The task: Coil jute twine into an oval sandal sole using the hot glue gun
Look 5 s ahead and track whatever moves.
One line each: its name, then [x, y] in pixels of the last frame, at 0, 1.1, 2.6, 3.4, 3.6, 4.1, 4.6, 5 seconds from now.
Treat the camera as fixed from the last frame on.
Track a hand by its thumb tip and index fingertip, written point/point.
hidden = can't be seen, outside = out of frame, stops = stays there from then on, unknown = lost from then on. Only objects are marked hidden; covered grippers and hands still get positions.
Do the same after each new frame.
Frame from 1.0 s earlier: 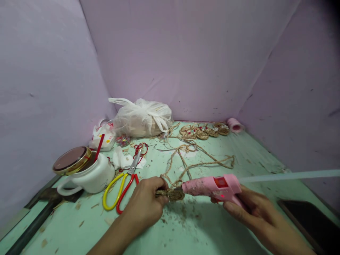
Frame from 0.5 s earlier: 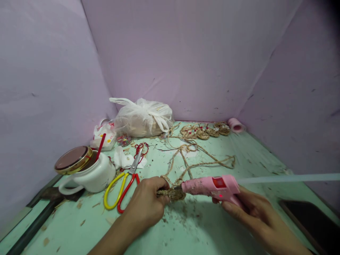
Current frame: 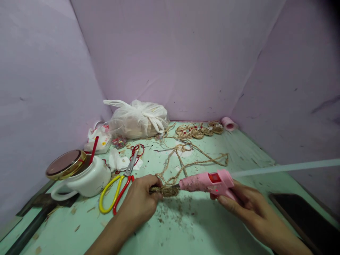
pink hot glue gun: [212, 184] [215, 180] [215, 181] [208, 187] [209, 187] [237, 160] [226, 157] [224, 160]
oval coiled jute sole: [165, 191] [159, 184] [164, 188] [164, 189] [164, 189] [162, 193] [163, 203] [166, 222]
left hand: [158, 197]/[160, 195] [158, 188]/[153, 189] [163, 192]/[162, 195] [161, 194]/[165, 195] [161, 195]/[165, 195] [163, 198]/[160, 196] [159, 206]/[161, 205] [160, 223]/[162, 214]
right hand: [215, 195]/[209, 196] [221, 190]/[206, 180] [218, 193]/[213, 193] [212, 198]/[216, 206] [211, 198]/[213, 205] [237, 171]/[229, 178] [221, 158]/[221, 158] [193, 168]/[180, 162]

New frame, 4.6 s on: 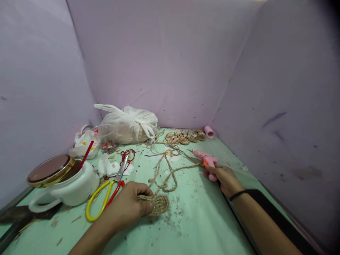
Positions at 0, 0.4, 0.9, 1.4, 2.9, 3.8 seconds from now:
oval coiled jute sole: [155, 204] [157, 221] [147, 216] [149, 219] [164, 221] [163, 220]
loose jute twine strand: [170, 174] [170, 174] [173, 180] [180, 180] [183, 176] [184, 177]
left hand: [151, 207]/[152, 207] [151, 222]/[153, 215] [146, 215]/[146, 209] [147, 218]/[147, 213] [157, 223]/[166, 207] [157, 222]/[166, 206]
right hand: [204, 162]/[203, 162] [180, 170]/[170, 165] [185, 171]/[176, 178] [187, 217]/[176, 207] [183, 210]/[176, 214] [187, 219]/[183, 220]

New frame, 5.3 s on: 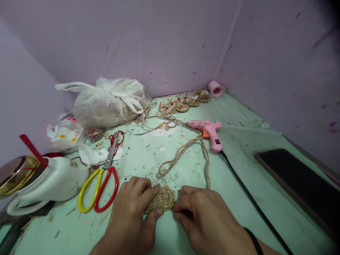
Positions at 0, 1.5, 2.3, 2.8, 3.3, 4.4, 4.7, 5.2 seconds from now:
oval coiled jute sole: [160, 200] [152, 204] [149, 205] [149, 207] [146, 215] [155, 194] [141, 202] [143, 206]
left hand: [155, 204]/[161, 190] [149, 217]/[147, 171] [146, 215]/[151, 211] [142, 218]/[146, 182] [121, 211]/[135, 191] [137, 196]/[140, 184] [155, 221]/[149, 177] [146, 209]/[143, 171]
right hand: [182, 215]/[182, 229] [166, 211]/[158, 203] [159, 213]/[152, 215] [159, 213]/[160, 195] [156, 225]/[143, 203] [162, 197]/[151, 178] [151, 230]/[140, 188] [153, 216]/[156, 191]

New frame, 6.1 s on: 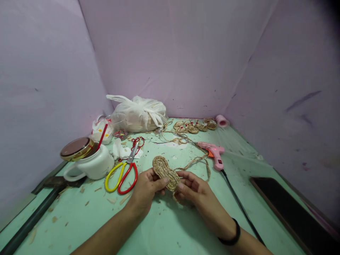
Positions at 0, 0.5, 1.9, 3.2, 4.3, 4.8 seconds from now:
pink hot glue gun: [215, 152] [215, 152] [225, 146] [201, 175] [203, 173] [204, 172]
oval coiled jute sole: [166, 174] [165, 182] [151, 163] [153, 163] [156, 165] [158, 168]
left hand: [173, 180]/[169, 175] [174, 195]/[172, 178] [160, 168]/[160, 164] [159, 169]/[159, 168] [161, 172]/[160, 173] [163, 175]/[162, 176]
right hand: [176, 185]/[175, 176] [180, 184]/[174, 172] [215, 161]/[214, 160] [200, 185]/[197, 185] [202, 183]/[201, 185] [203, 182]/[201, 183]

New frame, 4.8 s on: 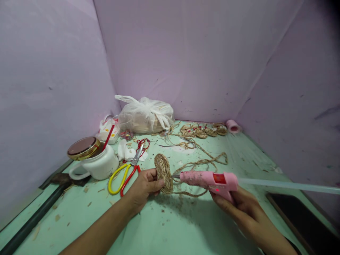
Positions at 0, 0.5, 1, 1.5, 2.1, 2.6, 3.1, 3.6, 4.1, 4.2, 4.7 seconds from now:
pink hot glue gun: [215, 182] [216, 181] [215, 181] [216, 180] [215, 180] [213, 182] [214, 185] [218, 180] [220, 180] [221, 180] [237, 158]
oval coiled jute sole: [164, 174] [166, 176] [166, 177] [166, 177] [165, 176] [163, 173] [163, 172] [167, 178] [168, 180] [169, 180] [159, 165]
left hand: [170, 182]/[167, 182] [172, 186]/[170, 184] [172, 186]/[170, 186] [172, 187]/[170, 186] [171, 185]/[170, 185] [168, 181]/[166, 182] [168, 181]/[166, 182] [172, 190]/[172, 188] [173, 192]/[175, 189] [173, 192]/[175, 190] [163, 173]/[159, 175]
right hand: [213, 194]/[211, 194] [213, 193]/[206, 188] [214, 194]/[205, 188] [214, 194]/[207, 192] [213, 193]/[210, 196] [213, 195]/[213, 201] [214, 198]/[211, 199] [215, 193]/[216, 199] [216, 192]/[213, 192] [217, 192]/[215, 195] [227, 161]/[230, 166]

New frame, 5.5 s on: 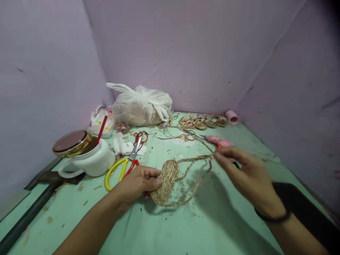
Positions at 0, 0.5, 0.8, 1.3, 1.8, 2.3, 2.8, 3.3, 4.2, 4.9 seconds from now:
oval coiled jute sole: [165, 182] [173, 202] [178, 204] [178, 204] [179, 204] [179, 205] [179, 205] [179, 205] [179, 204] [179, 199]
left hand: [168, 182]/[166, 188] [175, 208]/[171, 212] [173, 207]/[176, 194] [173, 215]/[175, 214] [170, 212]/[175, 215] [169, 214]/[171, 222] [170, 213]/[170, 223] [170, 213]/[170, 223] [170, 211]/[171, 223] [176, 214]/[174, 196]
right hand: [215, 157]/[216, 158] [191, 221]/[190, 231] [196, 222]/[191, 231] [189, 226]/[196, 229] [192, 216]/[193, 221] [191, 209]/[193, 212] [191, 204]/[195, 205] [191, 199]/[196, 201] [197, 197]/[190, 195] [191, 211]/[180, 183]

